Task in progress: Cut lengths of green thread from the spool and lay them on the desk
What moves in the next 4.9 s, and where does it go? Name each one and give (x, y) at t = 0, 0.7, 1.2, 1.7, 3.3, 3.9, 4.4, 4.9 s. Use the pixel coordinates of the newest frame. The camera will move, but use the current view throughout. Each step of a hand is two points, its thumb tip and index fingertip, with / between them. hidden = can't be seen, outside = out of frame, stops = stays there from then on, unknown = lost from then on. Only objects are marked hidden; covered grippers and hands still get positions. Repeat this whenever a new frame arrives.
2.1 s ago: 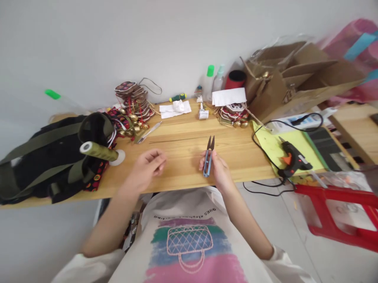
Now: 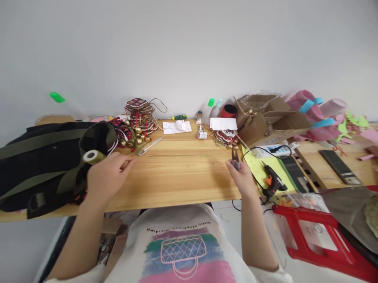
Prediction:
blue thread snips: (236, 160) (228, 157) (228, 158) (229, 157) (229, 156) (234, 153) (235, 157) (189, 173)
left hand: (131, 161)/(129, 164) (149, 159)/(145, 163) (147, 159)/(143, 163) (145, 159)/(142, 162) stops
right hand: (227, 162)/(229, 166) (223, 155)/(224, 159) (223, 154)/(226, 160) (222, 153)/(225, 160) (224, 154)/(225, 160) (228, 155)/(230, 160) (235, 149)/(229, 152) (184, 163)/(184, 177)

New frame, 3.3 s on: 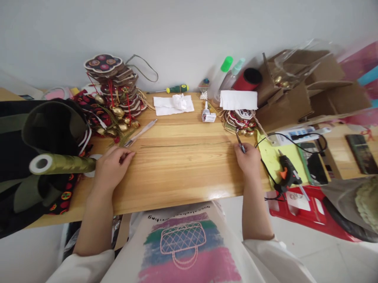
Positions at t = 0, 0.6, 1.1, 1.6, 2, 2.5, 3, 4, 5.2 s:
blue thread snips: (241, 145) (248, 142) (249, 148) (192, 173) (163, 174) (147, 170) stops
right hand: (235, 142)/(235, 148) (240, 144)/(241, 150) (253, 139)/(241, 140) (185, 163)/(185, 176) (152, 160)/(158, 177) (140, 155)/(142, 171) stops

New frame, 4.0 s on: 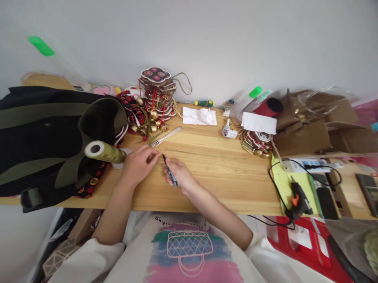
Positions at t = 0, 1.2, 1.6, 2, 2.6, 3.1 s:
blue thread snips: (170, 171) (169, 171) (169, 171) (178, 172) (226, 169) (212, 172)
left hand: (158, 154)/(156, 158) (157, 154)/(156, 159) (158, 154)/(155, 158) (162, 155)/(158, 160) (199, 172)/(195, 175) (201, 172)/(193, 175)
right hand: (166, 159)/(166, 171) (165, 159)/(165, 171) (164, 158)/(166, 171) (173, 154)/(173, 173) (235, 157)/(216, 167) (202, 174)/(203, 177)

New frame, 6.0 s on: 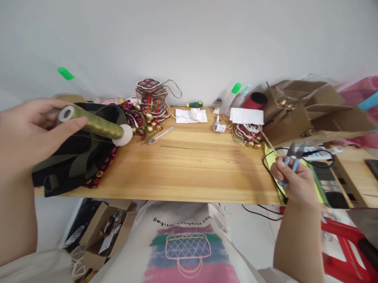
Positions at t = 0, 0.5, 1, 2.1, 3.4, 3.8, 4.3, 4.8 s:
blue thread snips: (291, 162) (287, 164) (279, 161) (265, 158) (221, 155) (216, 155) (220, 156) (250, 182)
green thread spool: (120, 150) (118, 154) (119, 148) (118, 140) stops
length of green thread: hidden hidden hidden hidden (205, 157) (204, 158) (205, 160) (196, 186)
right hand: (274, 162)/(279, 166) (271, 163)/(276, 167) (265, 160)/(268, 165) (253, 158)/(256, 163) (211, 154)/(208, 158) (206, 157)/(205, 160) (209, 159)/(211, 162) (243, 184)/(244, 189)

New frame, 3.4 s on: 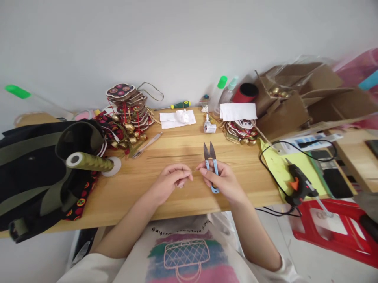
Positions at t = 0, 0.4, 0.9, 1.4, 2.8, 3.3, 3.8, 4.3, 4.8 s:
blue thread snips: (211, 167) (206, 167) (211, 166) (247, 190) (242, 157) (242, 157) (243, 156) (250, 156) (175, 194)
length of green thread: (194, 171) (193, 172) (195, 172) (188, 204) (188, 164) stops
left hand: (192, 174)/(189, 180) (191, 174)/(189, 181) (189, 172)/(187, 177) (136, 209)/(136, 213) (140, 169)/(140, 171) stops
right hand: (199, 169)/(198, 170) (194, 172)/(195, 173) (199, 171)/(202, 173) (240, 193)/(242, 197) (240, 162)/(243, 164) (240, 162)/(242, 164) (239, 162)/(241, 164) (243, 157)/(240, 164) (170, 182)/(171, 197)

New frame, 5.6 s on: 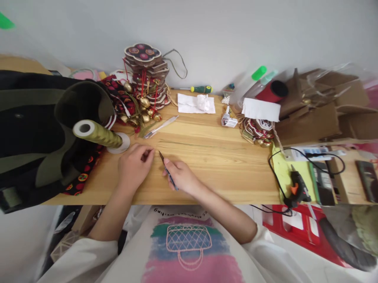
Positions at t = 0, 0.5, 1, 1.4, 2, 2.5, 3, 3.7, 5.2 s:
blue thread snips: (168, 171) (165, 165) (165, 164) (165, 165) (165, 165) (178, 152) (174, 153) (175, 153) (266, 144)
left hand: (152, 151)/(152, 153) (151, 152)/(152, 153) (151, 152)/(152, 154) (151, 152)/(153, 154) (149, 150)/(151, 152) (148, 152)/(150, 155) (152, 161)/(156, 161) (154, 162)/(157, 163) (91, 117)/(96, 80)
right hand: (162, 159)/(163, 177) (159, 154)/(160, 170) (159, 154)/(160, 168) (159, 154)/(161, 169) (158, 153)/(161, 169) (168, 146)/(170, 157) (159, 156)/(163, 156) (161, 156)/(167, 159) (252, 141)/(249, 145)

